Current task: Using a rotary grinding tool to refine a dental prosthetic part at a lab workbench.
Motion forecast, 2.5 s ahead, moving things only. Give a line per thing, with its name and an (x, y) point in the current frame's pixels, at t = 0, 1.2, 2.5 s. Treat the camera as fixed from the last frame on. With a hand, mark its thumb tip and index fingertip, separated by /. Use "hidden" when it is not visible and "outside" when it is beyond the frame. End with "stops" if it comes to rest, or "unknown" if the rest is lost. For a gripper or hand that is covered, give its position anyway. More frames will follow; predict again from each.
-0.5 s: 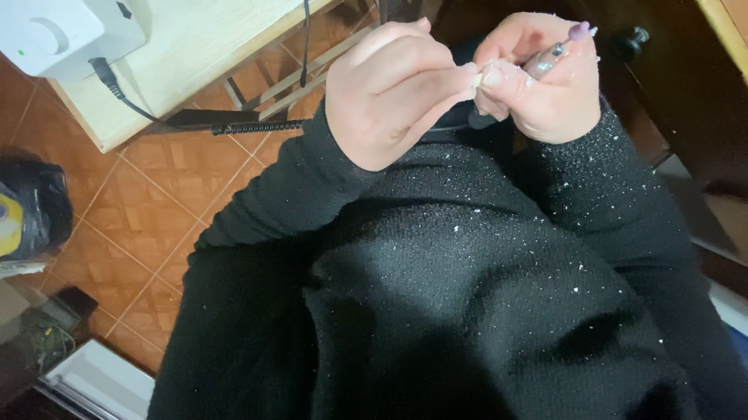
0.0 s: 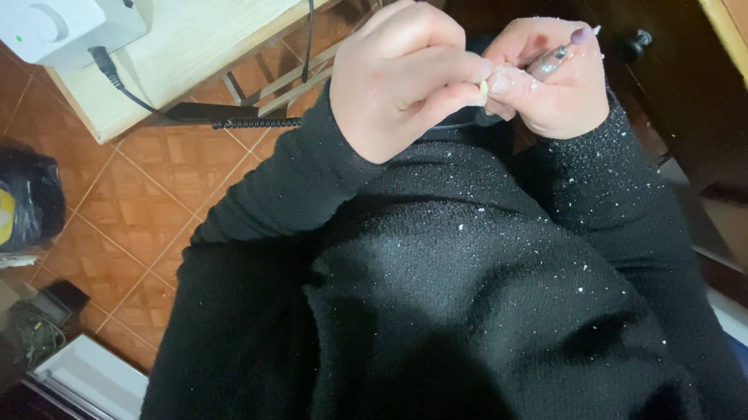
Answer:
small ivory dental prosthetic piece: (484, 87) (492, 111) (488, 105)
rotary grinding handpiece with purple bur: (546, 65) (497, 105) (496, 113)
left hand: (469, 90)/(477, 75) (475, 117)/(489, 97) (470, 103)/(480, 96)
right hand: (488, 80)/(493, 83) (475, 119)/(472, 104) (467, 134)/(494, 103)

